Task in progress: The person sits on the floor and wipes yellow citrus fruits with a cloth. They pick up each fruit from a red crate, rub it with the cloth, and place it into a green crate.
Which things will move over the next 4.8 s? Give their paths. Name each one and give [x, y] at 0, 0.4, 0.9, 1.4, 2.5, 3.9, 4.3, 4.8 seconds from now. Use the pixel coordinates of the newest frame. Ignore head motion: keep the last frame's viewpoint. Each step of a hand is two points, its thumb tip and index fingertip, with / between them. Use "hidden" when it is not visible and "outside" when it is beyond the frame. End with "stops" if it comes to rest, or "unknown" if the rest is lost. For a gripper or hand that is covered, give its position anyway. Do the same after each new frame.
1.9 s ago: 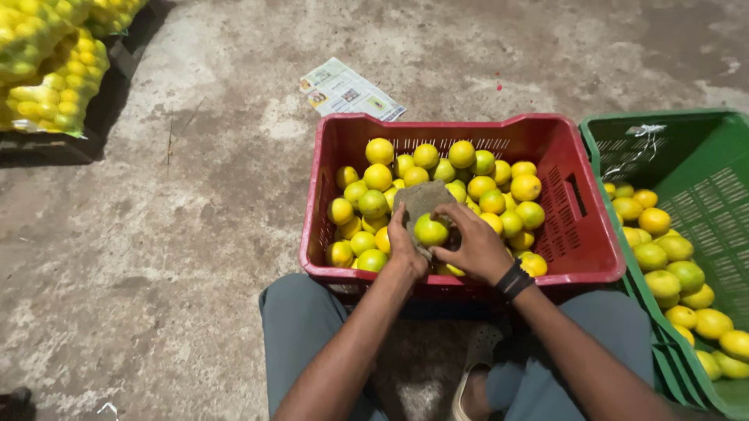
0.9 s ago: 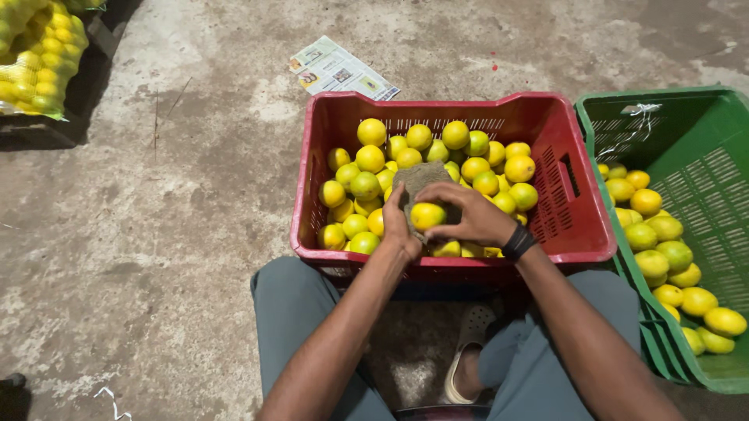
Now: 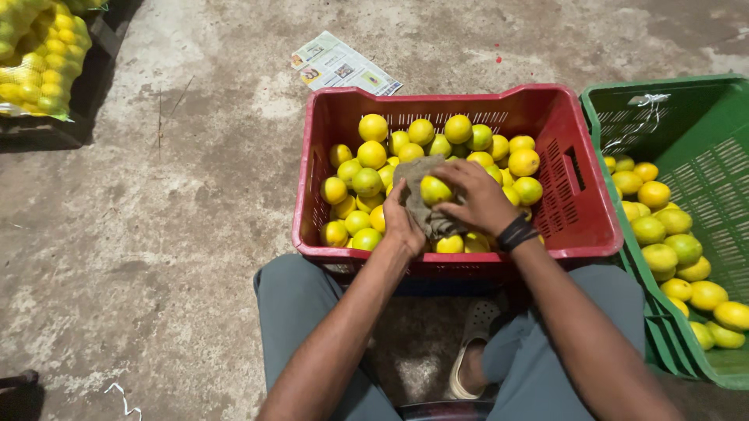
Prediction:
grey-brown cloth: [421, 196] [420, 190] [418, 192] [418, 187] [437, 193] [421, 186] [424, 191] [425, 204]
yellow-green citrus fruit: [435, 189] [441, 213] [437, 189] [430, 200] [573, 136] [710, 229] stops
left hand: [403, 177]/[430, 171] [401, 180]/[423, 174] [402, 180]/[422, 175] [401, 181]/[423, 176] [408, 177]/[425, 172] [383, 180]/[423, 172] [391, 183]/[425, 181] [395, 178]/[430, 177]
right hand: [435, 213]/[432, 174] [442, 234]/[443, 188] [433, 210]/[445, 171] [429, 217]/[427, 182] [558, 153]/[584, 124] [442, 225]/[430, 181] [428, 215]/[423, 184] [433, 213]/[436, 178]

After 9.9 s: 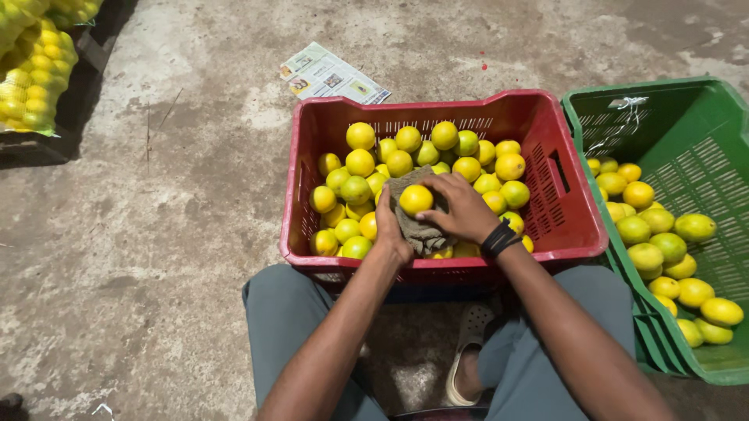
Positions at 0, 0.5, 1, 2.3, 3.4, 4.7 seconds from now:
grey-brown cloth: [419, 218] [419, 217] [416, 195] [421, 216] [418, 208] [420, 192]
yellow citrus fruit: [415, 200] [417, 189] [417, 216] [423, 194] [432, 184] [424, 205]
right hand: [419, 218]/[419, 183] [422, 212]/[421, 173] [426, 227]/[422, 202] [423, 211]/[427, 168] [430, 206]/[427, 172] [423, 226]/[418, 187]

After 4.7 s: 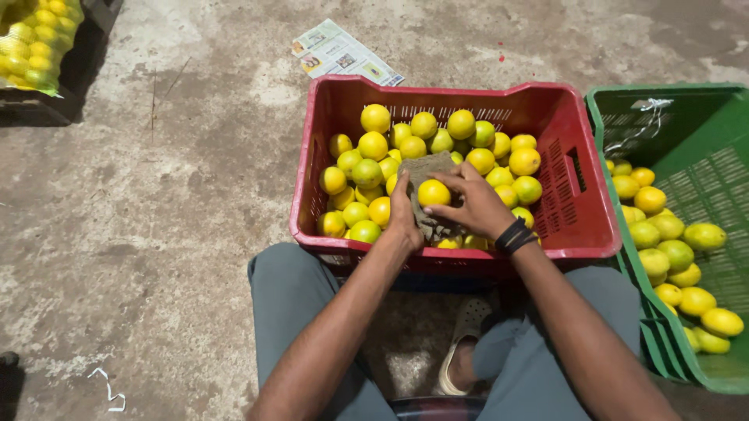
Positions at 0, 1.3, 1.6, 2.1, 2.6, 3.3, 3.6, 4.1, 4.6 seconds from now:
grey-brown cloth: [428, 181] [427, 199] [432, 204] [432, 205] [437, 192] [437, 192] [437, 192] [429, 190] [430, 202]
yellow citrus fruit: [433, 194] [433, 189] [432, 190] [432, 193] [481, 165] [650, 208] stops
yellow citrus fruit: hidden hidden hidden hidden [493, 232] [493, 232] [493, 223] [493, 210] [430, 186]
left hand: [405, 169]/[439, 170] [406, 170]/[436, 172] [406, 170]/[436, 171] [404, 171]/[434, 172] [405, 171]/[431, 170] [404, 168]/[429, 167] [405, 173]/[428, 174] [392, 168]/[417, 163] [399, 163]/[433, 162]
right hand: [430, 215]/[428, 176] [437, 209]/[431, 173] [433, 197]/[435, 167] [426, 210]/[425, 175] [465, 183]/[478, 150] [483, 202]/[503, 167] [489, 244]/[478, 227] [471, 250]/[468, 227] [442, 198]/[441, 164]

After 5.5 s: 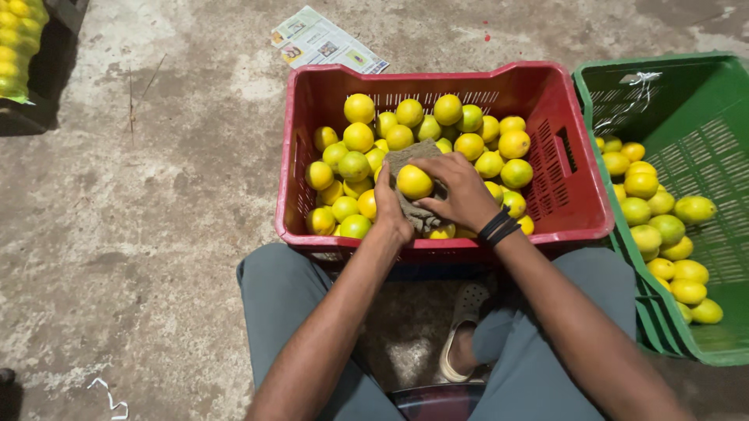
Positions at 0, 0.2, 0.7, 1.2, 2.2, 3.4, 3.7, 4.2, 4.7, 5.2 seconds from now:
grey-brown cloth: [415, 187] [417, 175] [421, 198] [429, 198] [424, 201] [419, 182] [420, 180] [420, 177] [423, 175] [424, 171]
yellow citrus fruit: [414, 181] [425, 201] [418, 180] [421, 157] [427, 179] [440, 170] [445, 190] [438, 185] [437, 195] [430, 204]
left hand: [382, 160]/[416, 160] [385, 156]/[419, 152] [388, 162]/[428, 166] [397, 158]/[425, 156] [393, 161]/[428, 162] [399, 167]/[427, 167] [403, 168]/[434, 172] [408, 168]/[436, 174] [402, 165]/[430, 170] [398, 162]/[432, 163]
right hand: [420, 206]/[413, 162] [432, 224]/[415, 182] [425, 205]/[415, 161] [429, 185]/[430, 140] [422, 200]/[421, 161] [421, 194]/[449, 151] [440, 211]/[456, 170] [435, 206]/[446, 167] [440, 217]/[434, 174] [431, 223]/[424, 185]

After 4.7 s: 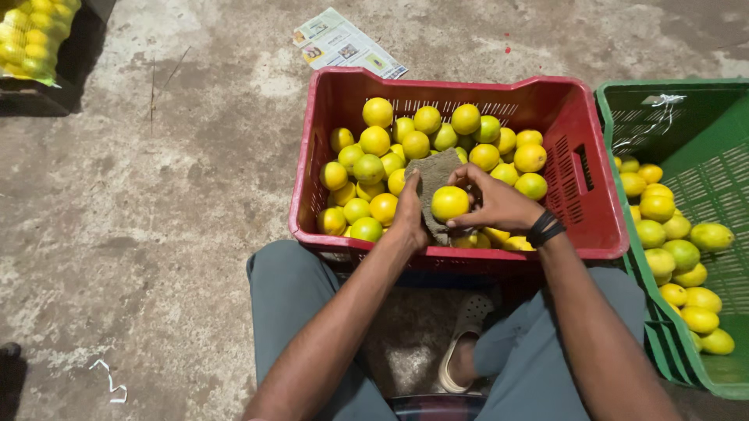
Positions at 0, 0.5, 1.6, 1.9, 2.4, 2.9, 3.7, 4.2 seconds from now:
grey-brown cloth: [435, 182] [436, 178] [433, 182] [439, 200] [439, 199] [446, 189] [428, 195] [430, 188]
yellow citrus fruit: [449, 203] [442, 212] [444, 191] [451, 177] [447, 187] [472, 172] [445, 178] [453, 169]
left hand: [416, 171]/[443, 177] [411, 167]/[445, 170] [406, 167]/[440, 168] [407, 165]/[440, 165] [408, 168]/[442, 169] [411, 170]/[436, 175] [424, 174]/[433, 177] [425, 175]/[422, 167]
right hand: [450, 225]/[447, 182] [441, 231]/[436, 192] [438, 212]/[446, 175] [443, 199]/[450, 155] [442, 201]/[443, 163] [462, 193]/[462, 159] [446, 199]/[454, 153] [452, 191]/[454, 153]

